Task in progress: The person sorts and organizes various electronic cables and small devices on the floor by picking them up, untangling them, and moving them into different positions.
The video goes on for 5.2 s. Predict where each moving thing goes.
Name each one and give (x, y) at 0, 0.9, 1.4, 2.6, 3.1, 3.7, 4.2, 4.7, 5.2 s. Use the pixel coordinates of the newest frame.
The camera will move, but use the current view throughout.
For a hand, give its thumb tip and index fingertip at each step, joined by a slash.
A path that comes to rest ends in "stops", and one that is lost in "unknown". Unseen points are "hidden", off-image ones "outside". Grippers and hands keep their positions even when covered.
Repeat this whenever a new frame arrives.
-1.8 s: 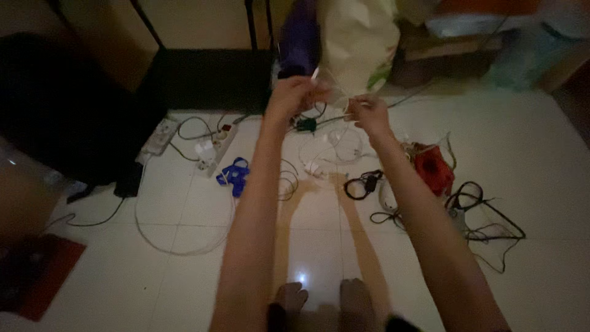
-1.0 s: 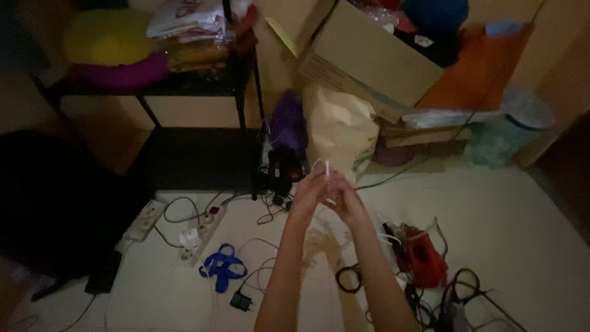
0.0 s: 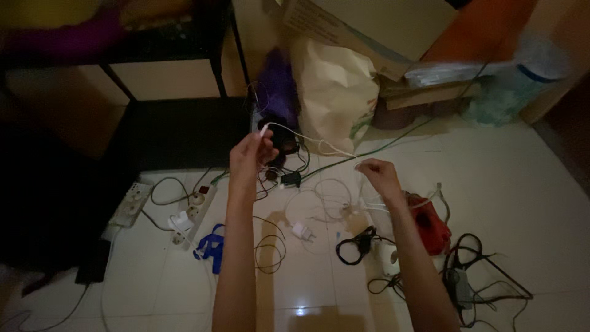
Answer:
thin white cable: (318, 143) (321, 152) (318, 146) (324, 135) (312, 166) (313, 193) (316, 172) (258, 153) (308, 163)
left hand: (258, 137)/(270, 139) (290, 145)/(293, 143) (284, 152)/(282, 150) (282, 159)/(286, 156) (291, 147)/(305, 143) (272, 157)/(286, 155) (294, 188)/(302, 196) (208, 152)/(220, 154) (297, 166)/(294, 145)
right hand: (358, 167)/(357, 168) (349, 160)/(345, 158) (362, 161)/(356, 156) (345, 138)/(338, 138) (320, 169)/(321, 177) (351, 191)/(344, 192) (347, 147)/(339, 152) (371, 162)/(364, 162) (336, 160)/(328, 175)

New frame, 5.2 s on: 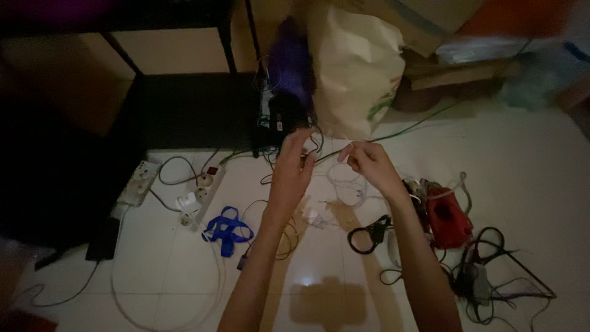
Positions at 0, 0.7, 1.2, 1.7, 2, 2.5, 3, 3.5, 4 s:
thin white cable: (324, 148) (316, 156) (314, 141) (340, 171) (326, 163) (299, 153) (340, 187) (299, 151) (332, 182)
left hand: (313, 152)/(310, 128) (298, 135)/(310, 123) (319, 148)/(322, 134) (338, 180)/(354, 186) (322, 156)/(338, 165) (295, 141)/(300, 125) (337, 200)/(351, 196) (287, 138)/(295, 139) (332, 189)/(342, 195)
right hand: (354, 144)/(344, 161) (339, 157)/(330, 154) (329, 174)/(321, 173) (358, 144)/(352, 144) (344, 154)/(332, 155) (331, 184)/(323, 187) (345, 163)/(342, 172) (319, 183)/(313, 196) (346, 168)/(340, 174)

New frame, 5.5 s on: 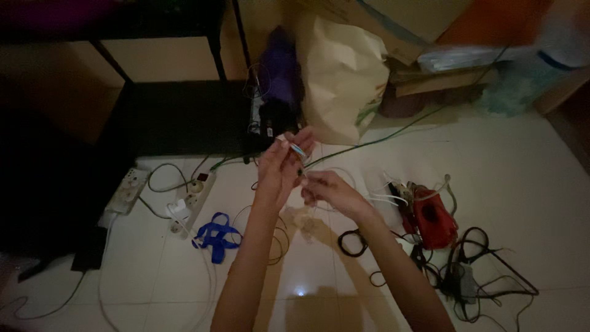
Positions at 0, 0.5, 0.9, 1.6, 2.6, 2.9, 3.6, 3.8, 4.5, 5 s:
thin white cable: (296, 150) (311, 176) (316, 180) (299, 166) (291, 151) (291, 159) (301, 194) (291, 193) (235, 192) (241, 186)
left hand: (287, 142)/(298, 139) (313, 175)/(318, 181) (314, 178)/(322, 185) (307, 168)/(296, 175) (285, 145)/(299, 152) (301, 162)/(300, 169) (307, 199)/(304, 211) (299, 200)/(292, 209) (251, 206)/(242, 208) (250, 209)/(246, 208)
right hand: (304, 182)/(300, 190) (330, 176)/(328, 182) (331, 169)/(327, 179) (323, 184)/(317, 189) (295, 182)/(290, 187) (304, 183)/(304, 181) (300, 205)/(301, 189) (292, 207)/(294, 189) (236, 244)/(240, 223) (244, 204)/(240, 186)

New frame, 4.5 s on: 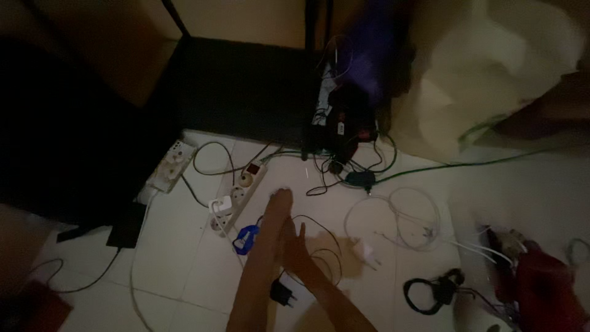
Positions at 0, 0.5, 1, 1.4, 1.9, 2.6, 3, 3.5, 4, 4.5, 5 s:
thin white cable: (281, 192) (289, 186) (294, 194) (285, 191) (288, 189) (281, 202) stops
white charger with cable: (367, 253) (367, 253) (367, 253) (367, 253) (367, 253) (362, 249) (480, 207) outside outside (589, 245) (509, 305)
left hand: (295, 205)/(285, 206) (292, 205)/(288, 203) (291, 204)/(292, 200) (284, 212)/(270, 200) (281, 201)/(269, 194) (341, 228)/(326, 218) (403, 151)/(397, 124) (456, 191)/(411, 142) (428, 211)/(425, 197) (436, 221)/(446, 212) (396, 227)/(401, 205)
right hand: (271, 252)/(280, 225) (289, 206)/(288, 183) (293, 204)/(294, 189) (290, 205)/(295, 188) (293, 207)/(301, 184) (361, 257)/(366, 238) (479, 182)/(459, 155) (583, 268)/(542, 196) outside (507, 204)/(548, 149) (442, 269)/(429, 236)

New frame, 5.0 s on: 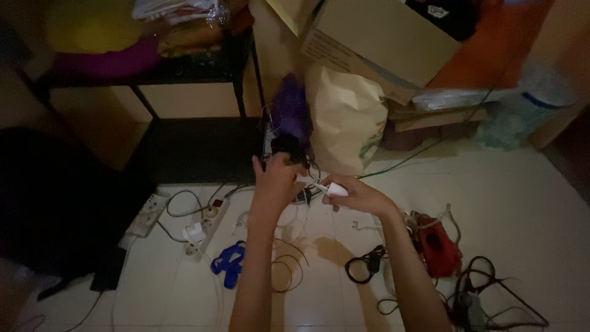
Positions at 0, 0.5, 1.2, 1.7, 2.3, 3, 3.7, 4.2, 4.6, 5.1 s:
white charger with cable: (336, 190) (359, 175) (333, 198) (351, 193) (353, 176) (337, 181) (376, 156) (378, 159) (363, 161) (335, 212)
left hand: (301, 188)/(301, 176) (260, 149)/(264, 157) (310, 167)/(315, 153) (264, 170)/(281, 182) (280, 192)/(271, 190) (307, 180)/(310, 160) (310, 214)/(302, 219) (301, 215)/(327, 214) (306, 204)/(330, 203) (286, 172)/(293, 157)
right hand: (325, 200)/(320, 190) (352, 166)/(348, 162) (324, 188)/(319, 194) (344, 181)/(340, 184) (349, 163)/(343, 164) (338, 170)/(330, 162) (387, 143)/(386, 139) (386, 148)/(388, 145) (365, 149)/(368, 146) (326, 194)/(319, 206)

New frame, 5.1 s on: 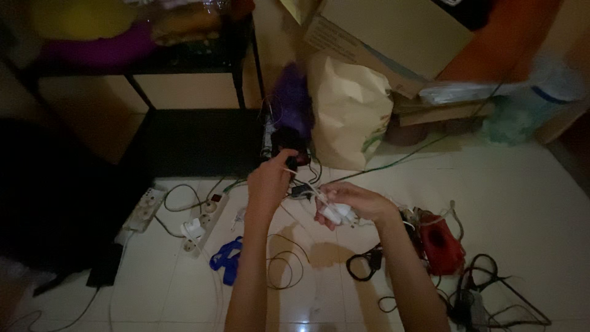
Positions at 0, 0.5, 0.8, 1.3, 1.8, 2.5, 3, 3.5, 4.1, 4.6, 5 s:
white charger with cable: (337, 213) (348, 167) (345, 163) (346, 162) (333, 195) (344, 158) (341, 166) (330, 190) (325, 207) (308, 224) (272, 222)
left hand: (287, 170)/(293, 155) (311, 183)/(318, 182) (319, 199)/(324, 191) (321, 195)/(312, 199) (307, 170)/(308, 161) (334, 201)/(328, 205) (313, 196)/(314, 190) (317, 201)/(311, 183) (319, 215)/(331, 193) (308, 240)/(314, 219) (264, 233)/(266, 219)
right hand: (328, 194)/(320, 206) (360, 146)/(346, 148) (363, 144)/(348, 145) (335, 154)/(335, 155) (331, 176)/(320, 186) (360, 143)/(350, 141) (327, 162)/(329, 166) (319, 209)/(314, 182) (325, 226)/(313, 217) (313, 236)/(304, 213) (277, 236)/(275, 213)

